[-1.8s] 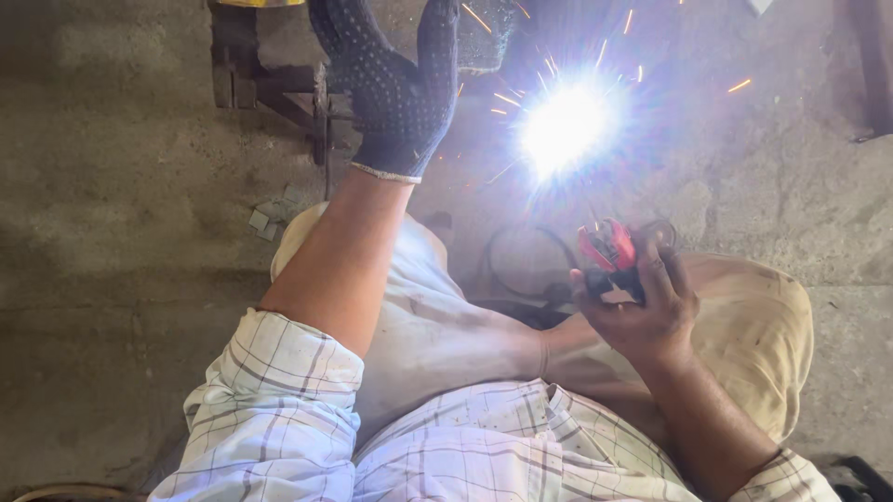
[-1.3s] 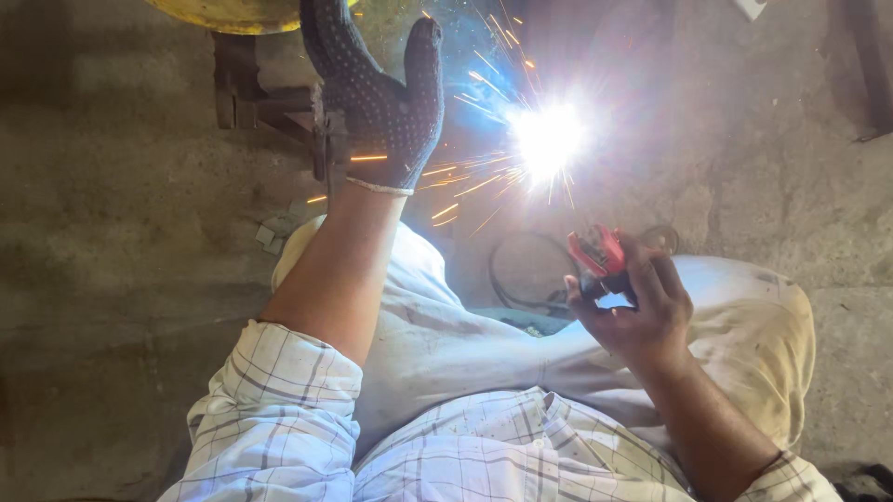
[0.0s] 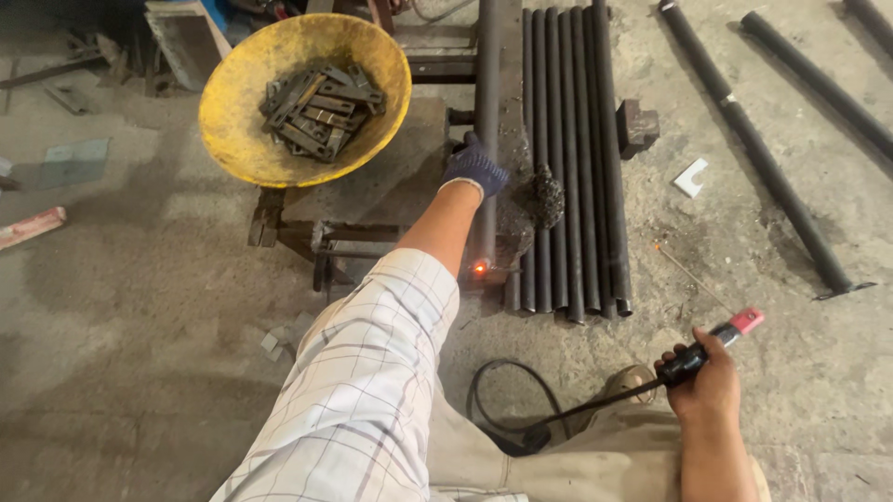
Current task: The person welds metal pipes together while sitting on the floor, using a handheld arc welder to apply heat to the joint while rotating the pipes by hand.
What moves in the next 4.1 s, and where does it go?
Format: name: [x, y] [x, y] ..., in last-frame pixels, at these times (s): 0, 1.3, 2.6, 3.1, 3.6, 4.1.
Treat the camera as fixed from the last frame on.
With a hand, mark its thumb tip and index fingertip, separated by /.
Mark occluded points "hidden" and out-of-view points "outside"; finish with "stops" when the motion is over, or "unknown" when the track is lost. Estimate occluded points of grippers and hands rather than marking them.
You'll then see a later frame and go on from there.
red and black electrode holder: [709, 346] [712, 386] [669, 321] [669, 318] [668, 321] [666, 285]
dark steel pipe with end plate: [487, 132] [493, 99] [483, 182] [474, 175] [472, 169] [472, 182]
left hand: [501, 175]/[465, 132] [504, 153]/[479, 123] [504, 187]/[465, 138] [495, 179]/[463, 135] [497, 171]/[463, 130] [495, 166]/[464, 128]
right hand: [698, 332]/[695, 338] [707, 373]/[700, 381] [652, 317]/[658, 319] [652, 316]/[657, 316] [656, 318]/[656, 317] [640, 327]/[689, 282]

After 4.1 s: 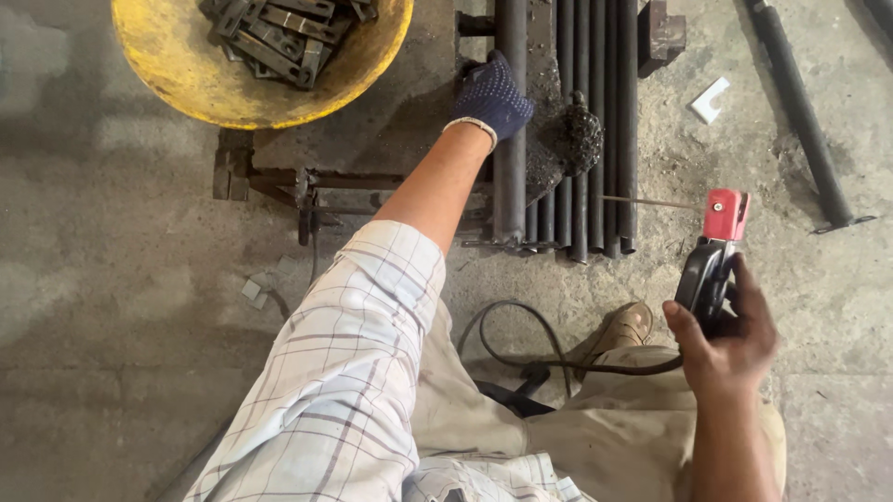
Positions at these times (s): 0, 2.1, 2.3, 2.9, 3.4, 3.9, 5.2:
red and black electrode holder: [710, 262] [613, 287] [611, 286] [704, 309] [672, 281] [676, 303] [661, 301]
dark steel pipe with end plate: [509, 123] [501, 155] [501, 155] [501, 155] [501, 155] [517, 72] [523, 9]
right hand: [674, 305]/[736, 261] [583, 343]/[631, 283] [588, 343]/[635, 284] [710, 298]/[692, 289] [658, 280]/[659, 279] [660, 297]/[665, 298] [645, 296]/[650, 302]

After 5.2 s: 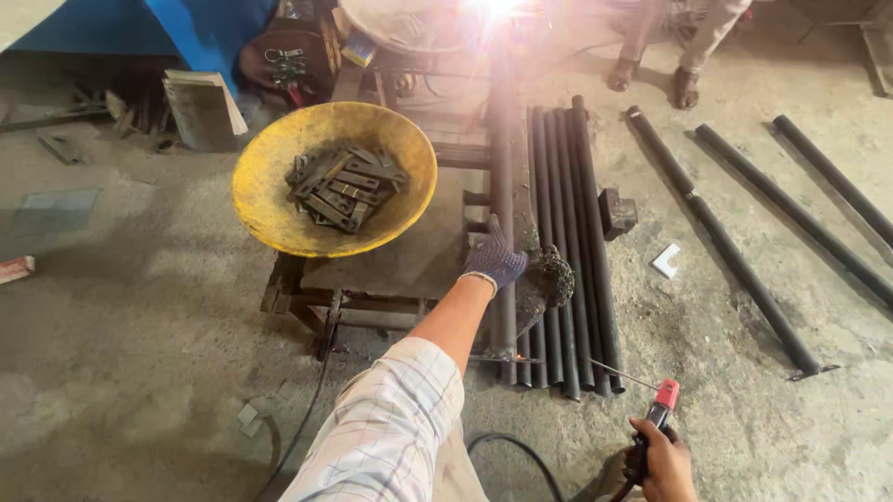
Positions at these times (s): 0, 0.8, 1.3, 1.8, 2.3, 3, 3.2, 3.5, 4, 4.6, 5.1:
red and black electrode holder: [652, 425] [652, 436] [656, 435] [658, 459] outside outside outside outside [739, 486] [676, 432] [685, 422]
dark steel pipe with end plate: [502, 195] [510, 209] [508, 199] [546, 192] [709, 248] [728, 289] stops
dark steel pipe: [597, 244] [597, 244] [597, 244] [597, 244] [597, 244] [597, 244] [619, 288] [615, 295] [624, 252] [572, 231] [579, 180]
left hand: [522, 257]/[488, 213] [525, 257]/[488, 218] [522, 257]/[486, 219] [541, 230]/[532, 210] [704, 227]/[697, 228] [590, 368]/[569, 372] [610, 377]/[571, 361] [607, 380]/[572, 356] [613, 338]/[595, 329] [504, 309]/[530, 287] [539, 381]/[513, 320]
right hand: [636, 421]/[643, 428] [636, 433]/[642, 441] [642, 430]/[648, 437] [640, 450]/[647, 454] [692, 497]/outside outside outside outside [733, 483]/[722, 487] [665, 417]/[672, 426] [668, 403]/[676, 414]

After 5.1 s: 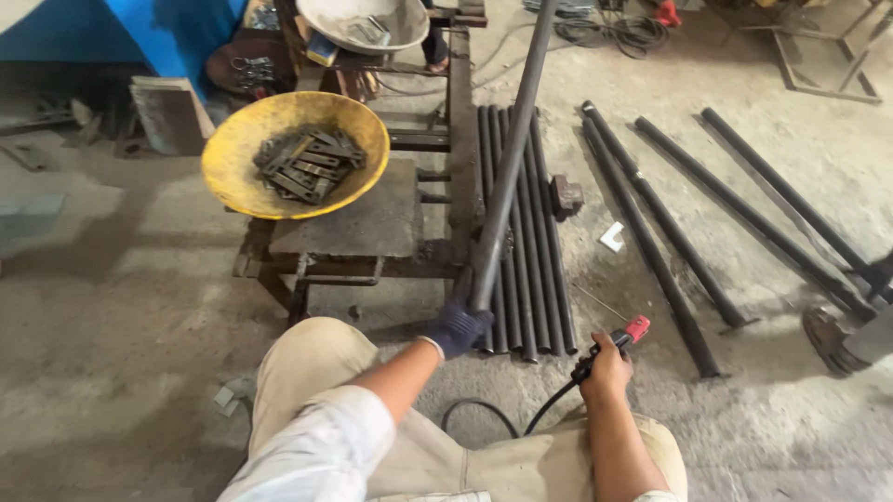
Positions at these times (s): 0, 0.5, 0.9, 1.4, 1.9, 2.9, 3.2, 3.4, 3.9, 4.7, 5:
dark steel pipe: [515, 146] [467, 151] [467, 161] [464, 198] [462, 217] stops
small flat metal plate: hidden hidden hidden hidden hidden hidden hidden hidden [296, 178] [418, 255] [481, 305]
left hand: [489, 315]/[469, 268] [484, 299]/[456, 261] [482, 286]/[451, 246] [473, 275]/[471, 258] [469, 266]/[453, 242] [361, 201]/[366, 206] [302, 183]/[305, 182] [303, 186]/[286, 176] [291, 194]/[280, 187] [418, 248]/[421, 247] [453, 295]/[453, 292]
right hand: [597, 334]/[603, 343] [593, 343]/[600, 352] [588, 344]/[593, 352] [585, 336]/[592, 342] [584, 333]/[592, 338] [583, 339]/[592, 344] [592, 350]/[599, 353] [596, 353]/[601, 356] [600, 355]/[606, 359] [606, 344]/[608, 351] [601, 336]/[611, 333]

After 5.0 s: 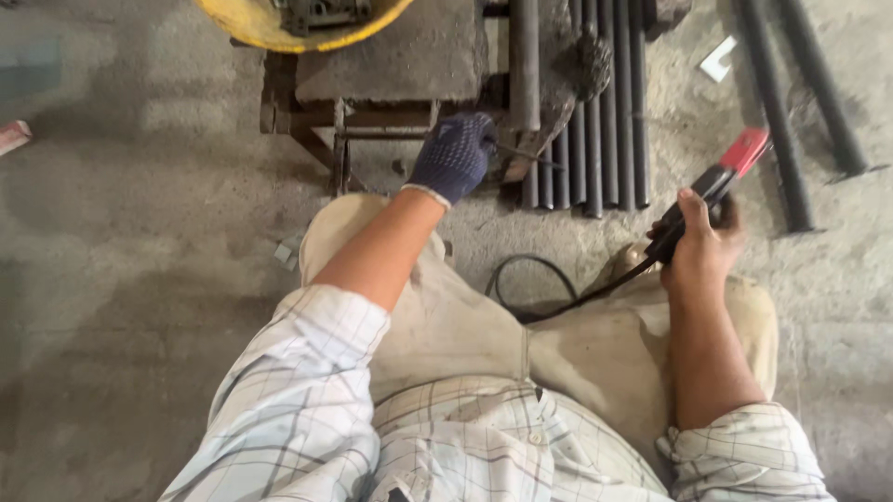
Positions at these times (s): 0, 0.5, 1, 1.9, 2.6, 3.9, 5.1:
red and black electrode holder: [707, 192] [621, 191] [600, 189] [590, 185] [592, 189] [633, 191] [543, 233]
small flat metal plate: [525, 153] [523, 130] [521, 129] [527, 131] [526, 126] [512, 137] hidden
left hand: [488, 140]/[488, 136] [490, 132]/[486, 111] [493, 133]/[484, 107] [494, 131]/[486, 125] [489, 132]/[486, 125] [480, 135]/[485, 127] [493, 150]/[494, 133]
right hand: [685, 196]/[699, 190] [574, 239]/[639, 186] [560, 238]/[619, 182] [548, 234]/[608, 180] [549, 236]/[610, 182] [613, 210]/[647, 190] [532, 259]/[549, 216]

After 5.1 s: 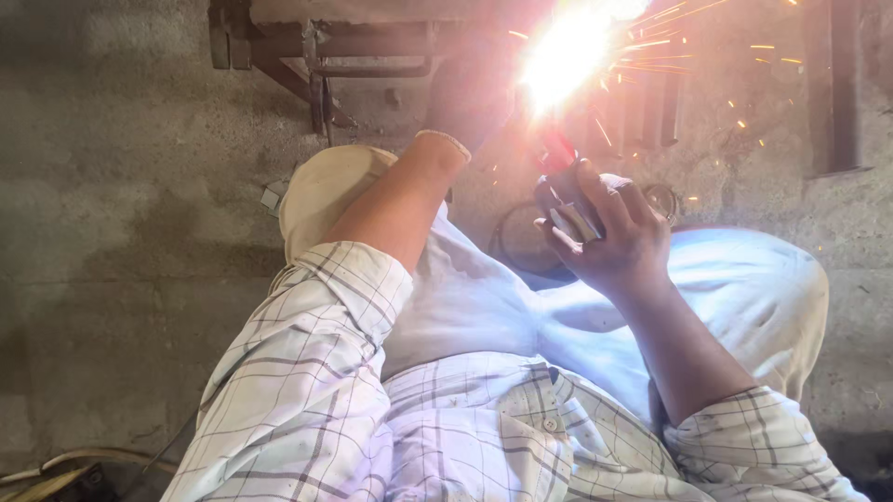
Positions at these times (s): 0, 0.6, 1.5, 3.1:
red and black electrode holder: [565, 188] [568, 182] [754, 149] [642, 112]
left hand: [508, 75]/[510, 53] [502, 78]/[508, 48] [504, 83]/[502, 31] outside
right hand: [550, 216]/[575, 169] [549, 225]/[588, 162] [799, 139]/[747, 134] [631, 186]/[678, 105]

